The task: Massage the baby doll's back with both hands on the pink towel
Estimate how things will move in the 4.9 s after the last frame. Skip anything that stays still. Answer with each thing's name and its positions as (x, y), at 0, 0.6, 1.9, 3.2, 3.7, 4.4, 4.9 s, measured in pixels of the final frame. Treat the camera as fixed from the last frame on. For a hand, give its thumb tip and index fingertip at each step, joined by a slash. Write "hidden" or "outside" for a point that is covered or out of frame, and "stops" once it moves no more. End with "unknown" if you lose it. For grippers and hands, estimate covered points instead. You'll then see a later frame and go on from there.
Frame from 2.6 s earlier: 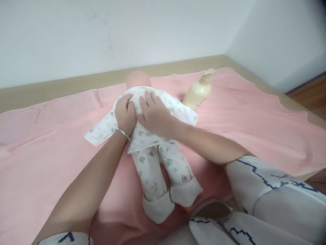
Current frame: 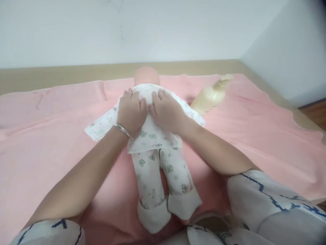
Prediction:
left hand: (144, 99)/(143, 95) (145, 98)/(144, 92) (142, 100)/(143, 91) (142, 102)/(140, 93) (148, 108)/(149, 96) (142, 102)/(142, 93) (142, 102)/(143, 93)
right hand: (152, 104)/(155, 94) (151, 113)/(150, 99) (150, 103)/(152, 89) (152, 102)/(155, 94) (153, 99)/(157, 93) (151, 109)/(150, 95) (150, 106)/(152, 91)

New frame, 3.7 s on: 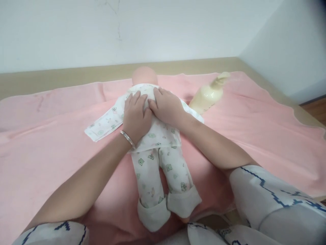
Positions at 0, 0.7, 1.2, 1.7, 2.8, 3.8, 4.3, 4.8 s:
left hand: (146, 108)/(147, 97) (141, 102)/(140, 93) stops
right hand: (151, 99)/(155, 93) (150, 109)/(148, 95) (148, 106)/(150, 91) (148, 110)/(142, 95) (151, 110)/(142, 94) (148, 110)/(143, 97) (150, 106)/(141, 93) (203, 52)/(201, 28)

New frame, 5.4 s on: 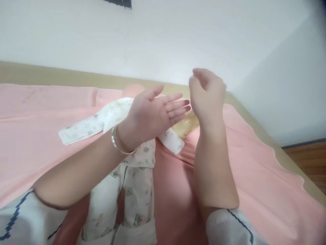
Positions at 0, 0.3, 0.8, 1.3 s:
left hand: (162, 85)/(183, 99) (169, 86)/(194, 98) (167, 95)/(188, 106) (85, 76)/(125, 73)
right hand: (192, 78)/(188, 72) (173, 84)/(171, 100) (173, 81)/(173, 98) (175, 91)/(180, 88)

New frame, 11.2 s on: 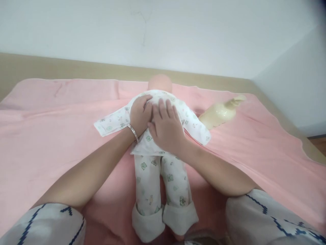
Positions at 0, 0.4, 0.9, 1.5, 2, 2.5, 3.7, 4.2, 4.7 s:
left hand: (148, 103)/(152, 98) (148, 103)/(153, 98) (146, 103)/(152, 98) (152, 104)/(152, 96) (158, 110)/(157, 97) (155, 106)/(155, 101) (156, 103)/(153, 94) (158, 109)/(154, 97) (154, 103)/(151, 94)
right hand: (151, 121)/(156, 103) (157, 112)/(157, 98) (146, 128)/(150, 108) (161, 107)/(164, 94) (164, 107)/(166, 97) (162, 113)/(158, 100) (164, 106)/(162, 94) (165, 107)/(162, 95) (154, 122)/(157, 105)

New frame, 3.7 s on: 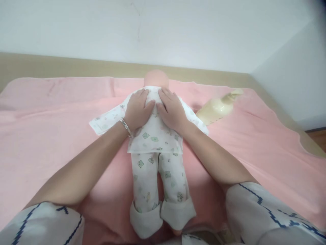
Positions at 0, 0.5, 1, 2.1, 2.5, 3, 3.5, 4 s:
left hand: (152, 100)/(149, 91) (154, 106)/(150, 94) (150, 100)/(147, 91) (151, 99)/(152, 96) (151, 101)/(147, 93) (150, 101)/(149, 98) (150, 102)/(152, 101) (154, 105)/(150, 92)
right hand: (160, 103)/(158, 91) (161, 104)/(158, 92) (149, 119)/(152, 102) (156, 108)/(150, 96) (160, 103)/(156, 93) (160, 103)/(157, 92) (153, 116)/(147, 100) (162, 103)/(159, 93)

